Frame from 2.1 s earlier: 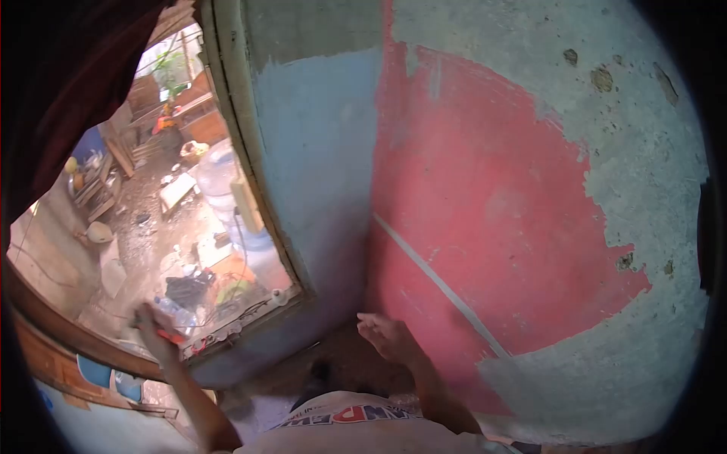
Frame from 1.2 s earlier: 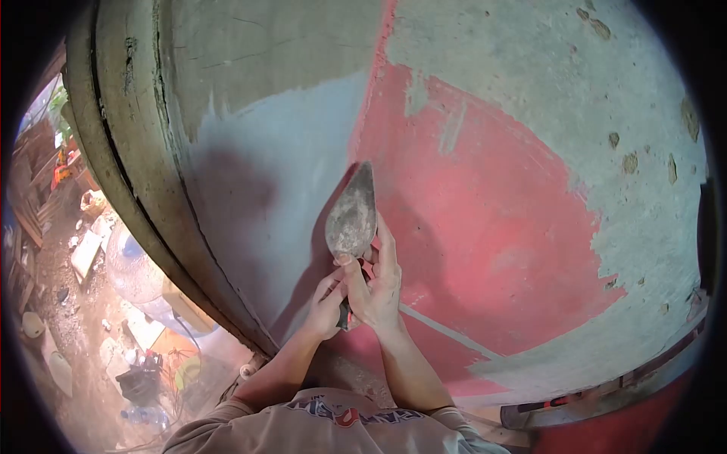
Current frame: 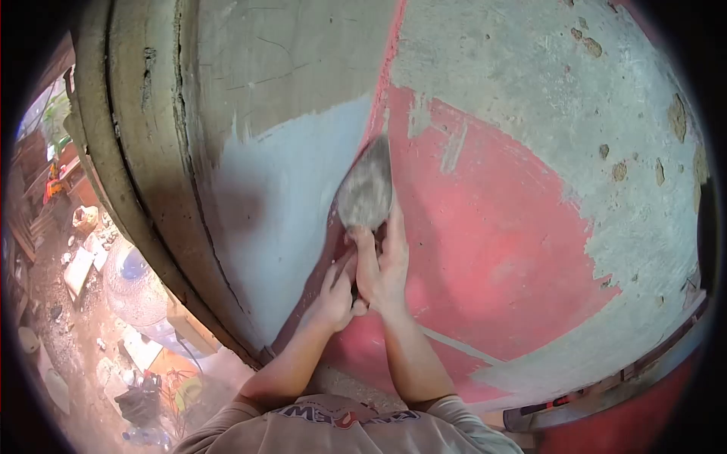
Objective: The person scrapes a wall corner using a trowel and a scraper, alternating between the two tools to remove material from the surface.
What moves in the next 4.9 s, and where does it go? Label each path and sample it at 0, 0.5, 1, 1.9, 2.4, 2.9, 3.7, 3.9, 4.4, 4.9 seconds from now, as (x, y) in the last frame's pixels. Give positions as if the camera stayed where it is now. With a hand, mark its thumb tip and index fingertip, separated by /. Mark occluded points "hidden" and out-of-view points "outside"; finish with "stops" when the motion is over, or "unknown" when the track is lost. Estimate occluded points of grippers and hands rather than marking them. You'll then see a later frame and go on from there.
pointed metal trowel with orange and black handle: (363, 208) (365, 202) (371, 181) (376, 157) (383, 168) (380, 142) (365, 141) (359, 162) (355, 177) (357, 178)
left hand: (354, 249)/(371, 244) (356, 246)/(377, 251) (364, 228)/(388, 234) (373, 209)/(390, 220) (386, 211)/(398, 213) (385, 185)/(400, 194) (384, 218)/(397, 229) (389, 243)/(396, 252) (401, 246)/(411, 247) (395, 250)/(408, 257)
right hand: (362, 229)/(394, 187) (366, 223)/(384, 184) (372, 204)/(385, 170) (379, 177)/(386, 149) (390, 191)/(393, 170) (382, 161)/(400, 161) (371, 191)/(388, 155) (366, 202)/(381, 165) (362, 211)/(377, 172) (365, 208)/(381, 173)

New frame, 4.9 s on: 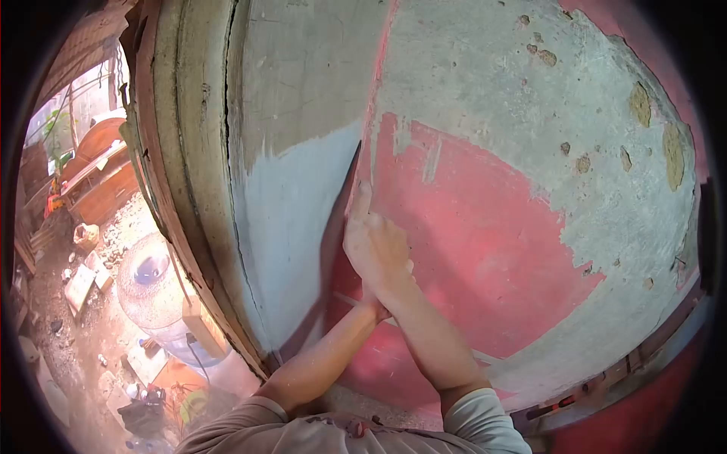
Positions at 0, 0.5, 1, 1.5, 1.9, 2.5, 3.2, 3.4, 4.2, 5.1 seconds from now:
pointed metal trowel with orange and black handle: (352, 191) (363, 142) (371, 75) (358, 129) (369, 103) (373, 83) (376, 75) (387, 25) (364, 196) (360, 195)
left hand: (387, 252)/(399, 258) (408, 207)/(420, 215) (402, 166)/(422, 161) (405, 210)/(424, 207) (408, 173)/(429, 171) (403, 156)/(423, 152) (403, 147)/(425, 155) (415, 64)/(436, 85) (370, 258)/(396, 260) (366, 254)/(397, 257)
right hand: (360, 215)/(373, 185) (373, 170)/(381, 137) (379, 91)/(384, 79) (368, 161)/(377, 122) (378, 121)/(386, 99) (375, 96)/(387, 74) (378, 95)/(397, 69) (379, 19)/(396, 11) (355, 202)/(393, 173) (361, 187)/(386, 166)

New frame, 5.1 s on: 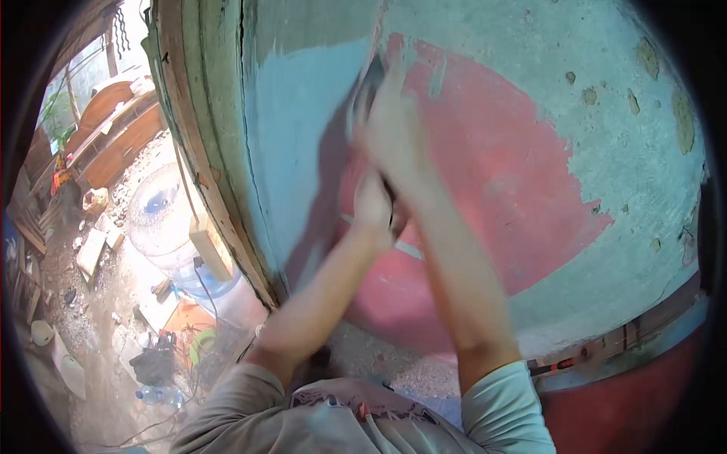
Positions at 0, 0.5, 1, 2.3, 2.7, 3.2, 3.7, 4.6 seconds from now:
pointed metal trowel with orange and black handle: (366, 100) (353, 133) (355, 83) (350, 157) (353, 201) (330, 269) (339, 223) (344, 254)
left hand: (371, 158)/(403, 162) (372, 185)/(390, 186) (367, 137)/(389, 139) (351, 210)/(367, 214) (358, 251)/(373, 254) (343, 294)/(355, 295) (342, 256)/(356, 257) (348, 290)/(358, 288)
right hand: (366, 91)/(391, 74) (354, 131)/(370, 113) (358, 72)/(372, 60) (346, 150)/(364, 123) (348, 203)/(365, 174) (330, 271)/(340, 246) (336, 225)/(350, 199) (341, 256)/(354, 233)

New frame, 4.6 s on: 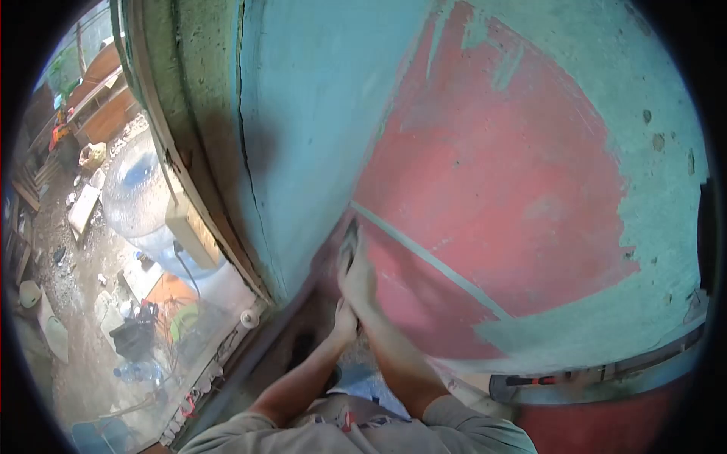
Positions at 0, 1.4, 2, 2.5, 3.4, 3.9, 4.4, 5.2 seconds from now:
pointed metal trowel with orange and black handle: (349, 250) (366, 189) (391, 146) (412, 130) (388, 113) (394, 106) (361, 177) (317, 280)
left hand: (348, 289)/(358, 287) (377, 240)/(399, 244) (416, 206)/(443, 210) (427, 204)/(456, 217) (389, 204)/(417, 204) (407, 186)/(438, 194) (371, 238)/(392, 248) (322, 308)/(331, 309)
right hand: (346, 253)/(365, 228) (367, 183)/(384, 153) (399, 141)/(412, 117) (415, 121)/(432, 102) (394, 142)/(412, 106) (405, 126)/(427, 85) (365, 179)/(381, 155) (315, 276)/(330, 258)

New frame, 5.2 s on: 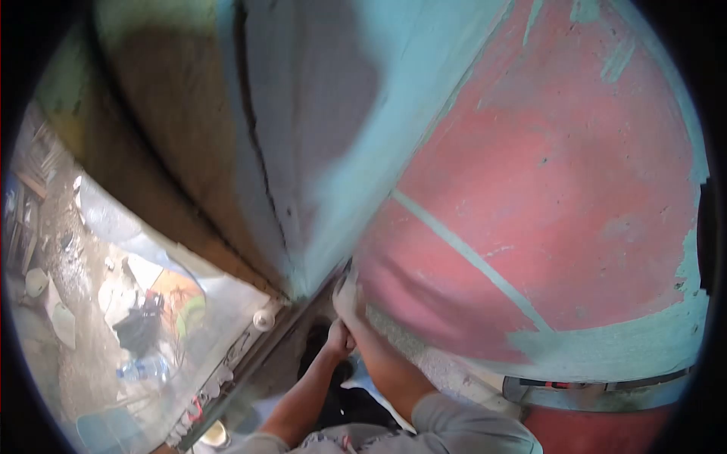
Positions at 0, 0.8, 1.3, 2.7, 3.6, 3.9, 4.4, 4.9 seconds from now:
pointed metal trowel with orange and black handle: (343, 278) (367, 254) (352, 271) (449, 189) (501, 213) (507, 213) (494, 193) (508, 85)
left hand: (347, 308)/(357, 310) (363, 302)/(371, 293) (360, 303)/(372, 304) (423, 246)/(433, 238) (448, 230)/(441, 217) (442, 235)/(437, 213) (439, 270)/(431, 251) (509, 199)/(497, 200)
right hand: (341, 274)/(359, 253) (361, 264)/(383, 240) (351, 273)/(365, 251) (448, 230)/(510, 188) (551, 183)/(575, 151) (578, 189)/(568, 183) (536, 165)/(526, 175) (519, 80)/(494, 73)

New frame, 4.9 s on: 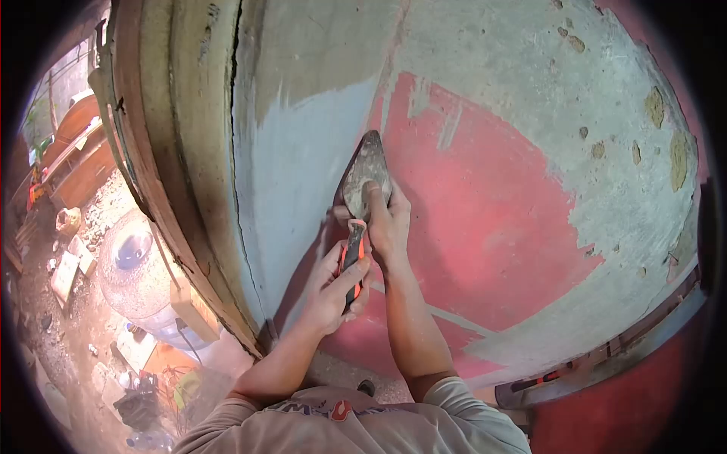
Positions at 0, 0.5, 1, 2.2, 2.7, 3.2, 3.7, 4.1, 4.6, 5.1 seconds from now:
pointed metal trowel with orange and black handle: (362, 191) (362, 191) (369, 172) (374, 135) (376, 141) (382, 117) (392, 92) (401, 70) (415, 29) outside
left hand: (364, 258)/(363, 259) (345, 244)/(364, 248) (356, 227)/(372, 235) (358, 191)/(378, 200) (359, 198)/(379, 207) (366, 170)/(388, 180) (377, 147)/(400, 157) (388, 121)/(412, 134) (405, 71)/(427, 84) (417, 27)/(438, 45)
right hand: (373, 181)/(362, 178) (376, 180)/(374, 201) (384, 159)/(388, 154) (389, 133)/(382, 108) (393, 142)/(383, 114) (400, 116)/(391, 89) (412, 88)/(401, 62) (420, 67)/(408, 43) (429, 25)/(418, 7) outside

